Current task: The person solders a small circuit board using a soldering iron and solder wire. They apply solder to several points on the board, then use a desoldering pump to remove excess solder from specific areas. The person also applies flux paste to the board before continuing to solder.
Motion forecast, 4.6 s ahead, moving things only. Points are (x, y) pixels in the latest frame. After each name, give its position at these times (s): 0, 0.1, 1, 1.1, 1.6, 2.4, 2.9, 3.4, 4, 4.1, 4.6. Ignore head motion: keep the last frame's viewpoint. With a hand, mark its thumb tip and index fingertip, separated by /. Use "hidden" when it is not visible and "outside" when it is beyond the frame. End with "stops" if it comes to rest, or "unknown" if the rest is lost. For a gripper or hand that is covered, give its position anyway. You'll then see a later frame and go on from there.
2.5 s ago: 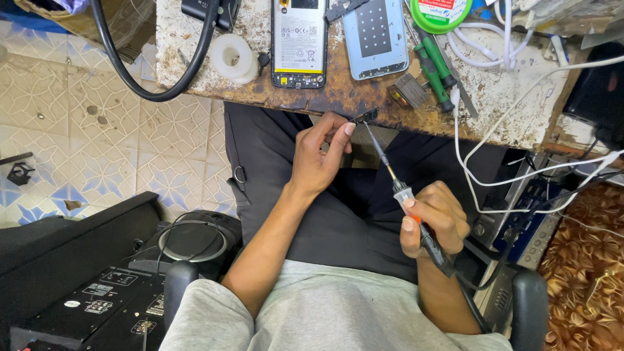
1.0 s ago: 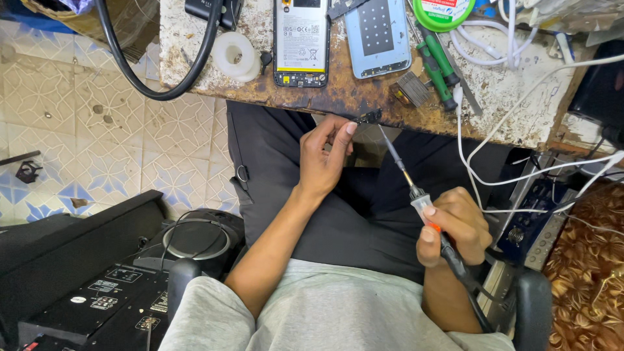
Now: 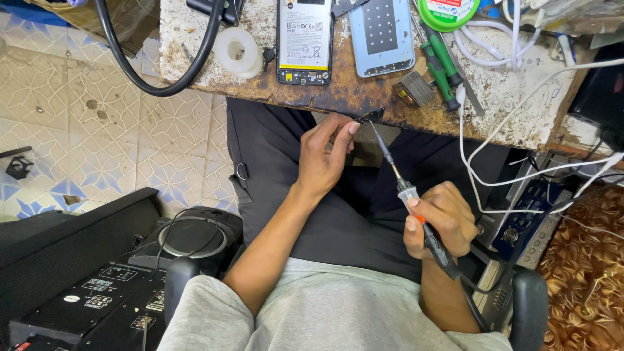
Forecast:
soldering iron with black and clear handle: (406, 188) (406, 188) (403, 188) (403, 188) (403, 188) (407, 192) (419, 214) (435, 239) (431, 216) (423, 205) (408, 190)
small black circuit board: (371, 116) (371, 116) (372, 114) (372, 114) (372, 115) (374, 119) (378, 126) (394, 132) (371, 114) stops
left hand: (355, 122)/(357, 136) (355, 122)/(357, 136) (358, 122)/(361, 136) (357, 122)/(360, 136) (356, 122)/(360, 137) (361, 127)/(362, 141) (364, 137)/(364, 149) (369, 146)/(372, 151) (354, 119)/(353, 138) (352, 116)/(355, 135) (352, 117)/(355, 133)
right hand: (408, 217)/(407, 200) (408, 218)/(407, 201) (403, 216)/(399, 201) (402, 216)/(399, 201) (401, 217)/(398, 202) (407, 222)/(402, 205) (417, 251)/(417, 236) (442, 280)/(443, 263) (440, 251)/(437, 235) (425, 243)/(427, 226) (409, 220)/(408, 204)

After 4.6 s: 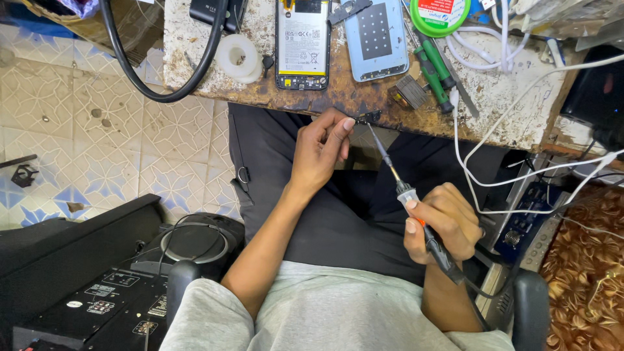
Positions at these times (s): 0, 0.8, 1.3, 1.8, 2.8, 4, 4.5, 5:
soldering iron with black and clear handle: (405, 189) (405, 181) (408, 181) (408, 187) (462, 237) (451, 228) (445, 234) (421, 229)
small black circuit board: (367, 117) (369, 115) (370, 115) (369, 119) (358, 107) (368, 129) (371, 136) (372, 139)
left hand: (349, 120)/(353, 135) (354, 122)/(355, 137) (354, 121)/(353, 138) (355, 123)/(355, 141) (343, 114)/(343, 134) (346, 137)/(352, 152) (350, 146)/(350, 159) (351, 149)/(351, 158)
right hand: (407, 219)/(405, 203) (413, 207)/(409, 191) (415, 203)/(409, 191) (414, 211)/(407, 198) (481, 279)/(480, 264) (474, 273)/(474, 251) (478, 283)/(467, 255) (448, 272)/(439, 250)

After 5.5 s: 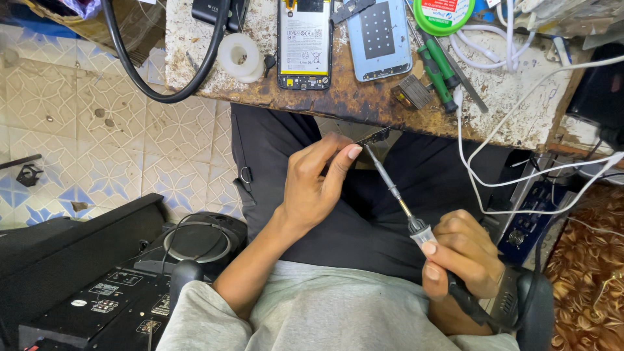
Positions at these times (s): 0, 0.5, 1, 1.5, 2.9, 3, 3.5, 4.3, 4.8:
soldering iron with black and clear handle: (418, 228) (414, 221) (411, 191) (407, 187) (484, 235) (478, 232) (471, 229) (497, 264) (499, 266)
small black circuit board: (374, 137) (374, 133) (374, 121) (374, 120) (356, 105) (356, 105) (361, 116) (379, 167) (379, 168)
left hand: (354, 148)/(354, 157) (355, 145)/(355, 154) (359, 126)/(359, 142) (358, 126)/(359, 141) (339, 113)/(343, 130) (338, 113)/(342, 128) (343, 123)/(343, 141) (354, 171)/(353, 183) (352, 172)/(352, 186)
right hand: (433, 261)/(430, 248) (426, 256)/(420, 241) (420, 216)/(421, 200) (415, 211)/(415, 198) (513, 284)/(515, 269) (506, 281)/(508, 265) (502, 278)/(503, 260) (548, 317)/(535, 282) (558, 324)/(540, 286)

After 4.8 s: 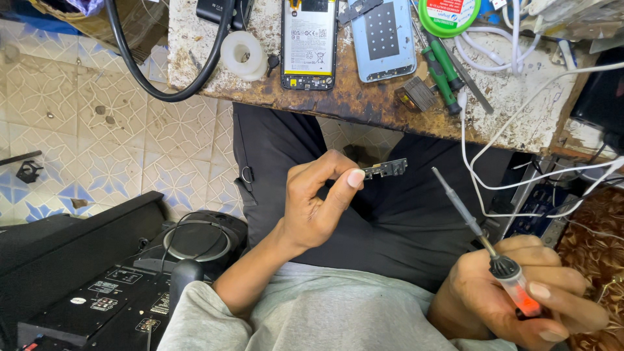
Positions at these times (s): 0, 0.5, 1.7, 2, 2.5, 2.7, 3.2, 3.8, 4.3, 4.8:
soldering iron with black and clear handle: (504, 269) (501, 266) (443, 255) (443, 253) (426, 188) (431, 161) (449, 233) (431, 232) (424, 232) (420, 235)
small black circuit board: (384, 170) (384, 164) (384, 154) (382, 150) (355, 136) (355, 135) (363, 143) stops
left hand: (357, 173)/(356, 188) (358, 172)/(358, 180) (364, 165)/(360, 173) (360, 162)/(357, 171) (335, 147)/(336, 160) (335, 146)/(335, 160) (341, 152)/(340, 168) (347, 154)/(345, 166) (351, 155)/(349, 165) (351, 157)/(351, 165)
right hand: (565, 329)/(545, 290) (559, 330)/(541, 288) (474, 309)/(469, 281) (475, 308)/(468, 279) (435, 187)/(432, 184) (448, 179)/(444, 162) (472, 261)/(472, 255) (444, 264)/(451, 254) (429, 266)/(433, 254) (422, 268)/(427, 255)

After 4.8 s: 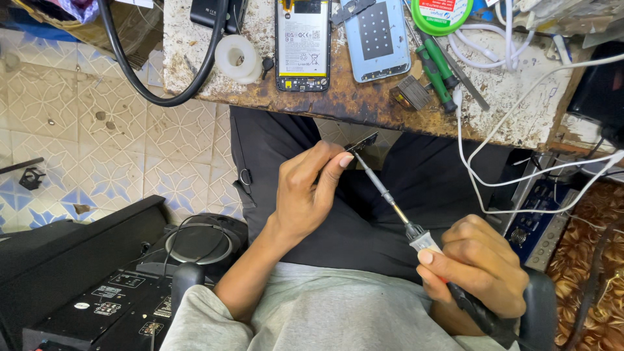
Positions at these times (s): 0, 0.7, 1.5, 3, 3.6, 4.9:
soldering iron with black and clear handle: (416, 234) (503, 249) (479, 252) (485, 284) (509, 260) hidden
small black circuit board: (362, 142) (349, 99) (369, 144) (332, 155) (350, 110) (368, 128)
left hand: (345, 157)/(346, 165) (332, 111)/(337, 119) (345, 152)/(347, 167) (355, 159)/(343, 189) (331, 113)/(336, 136) (346, 127)/(359, 139)
right hand: (419, 266)/(423, 254) (534, 293)/(530, 282) (530, 309)/(512, 276) (533, 338)/(519, 287) (584, 331)/(534, 279) unknown

